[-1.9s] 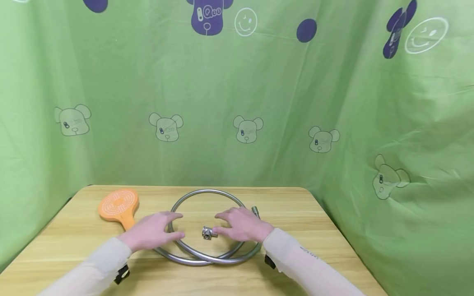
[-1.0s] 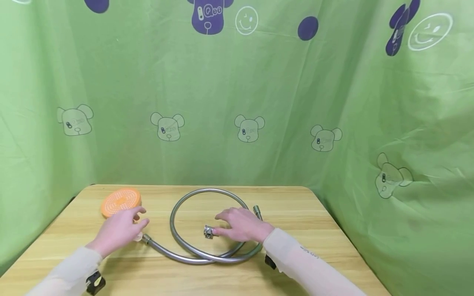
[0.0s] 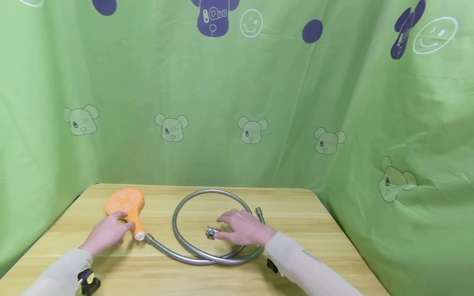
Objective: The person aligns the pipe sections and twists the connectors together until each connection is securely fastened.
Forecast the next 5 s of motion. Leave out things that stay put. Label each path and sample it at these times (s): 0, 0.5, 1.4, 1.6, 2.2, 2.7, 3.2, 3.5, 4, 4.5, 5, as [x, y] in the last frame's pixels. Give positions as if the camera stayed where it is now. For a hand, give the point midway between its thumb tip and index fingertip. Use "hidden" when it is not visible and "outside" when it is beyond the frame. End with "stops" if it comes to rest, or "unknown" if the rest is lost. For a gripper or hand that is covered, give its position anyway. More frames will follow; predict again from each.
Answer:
left hand: [145, 217] [142, 217] [147, 216] [148, 216] [152, 214] stops
right hand: [228, 226] [226, 226] [216, 227] [214, 227] [209, 229] [202, 232] [191, 236] [186, 237] [176, 240] [172, 243] [169, 247]

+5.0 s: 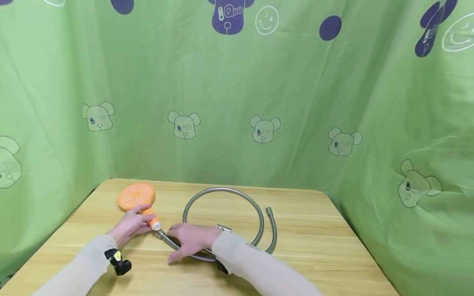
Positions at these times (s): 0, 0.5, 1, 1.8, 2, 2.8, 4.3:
orange shower head: [139, 200] [138, 200] [139, 200] [133, 198] [132, 197] [127, 194] [124, 189]
left hand: [166, 210] [166, 210] [165, 210] [162, 208] [160, 207] [157, 205] [159, 202]
right hand: [180, 244] [181, 245] [179, 244] [181, 243] [181, 243] [181, 238] [172, 224]

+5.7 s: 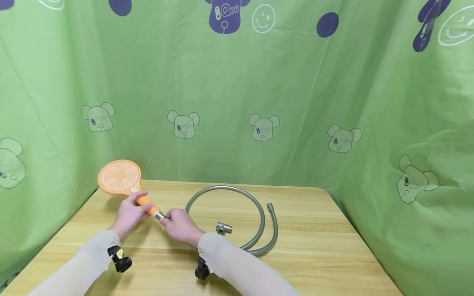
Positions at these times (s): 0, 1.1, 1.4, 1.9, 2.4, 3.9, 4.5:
right hand: [174, 221] [176, 218] [177, 216] [175, 218] [177, 216] [176, 215] [179, 211]

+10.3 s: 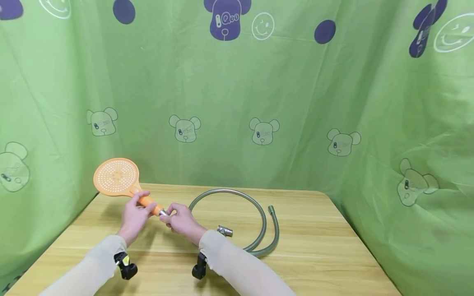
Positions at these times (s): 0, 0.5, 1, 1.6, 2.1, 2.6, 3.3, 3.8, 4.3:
orange shower head: [121, 182] [121, 182] [124, 181] [125, 184] [124, 186] [126, 189] [128, 194] [128, 199] [129, 201]
left hand: [166, 197] [166, 198] [167, 197] [167, 199] [166, 200] [166, 203] [166, 207] [166, 210] [165, 211]
right hand: [175, 217] [175, 217] [176, 217] [176, 219] [177, 218] [181, 217] [191, 215] [203, 214] [212, 211]

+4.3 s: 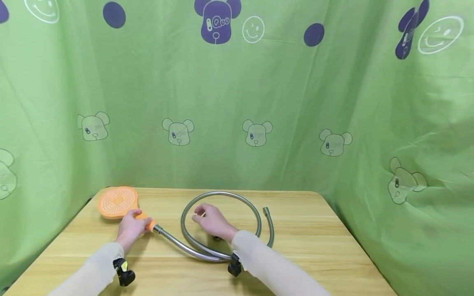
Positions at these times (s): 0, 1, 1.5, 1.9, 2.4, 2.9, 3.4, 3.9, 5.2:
left hand: [159, 215] [161, 216] [162, 216] [162, 217] [162, 217] [164, 213] [178, 209] [195, 211] [220, 221]
right hand: [206, 213] [219, 212] [223, 210] [228, 209] [234, 209] [240, 208] [249, 207] [258, 208] [277, 211]

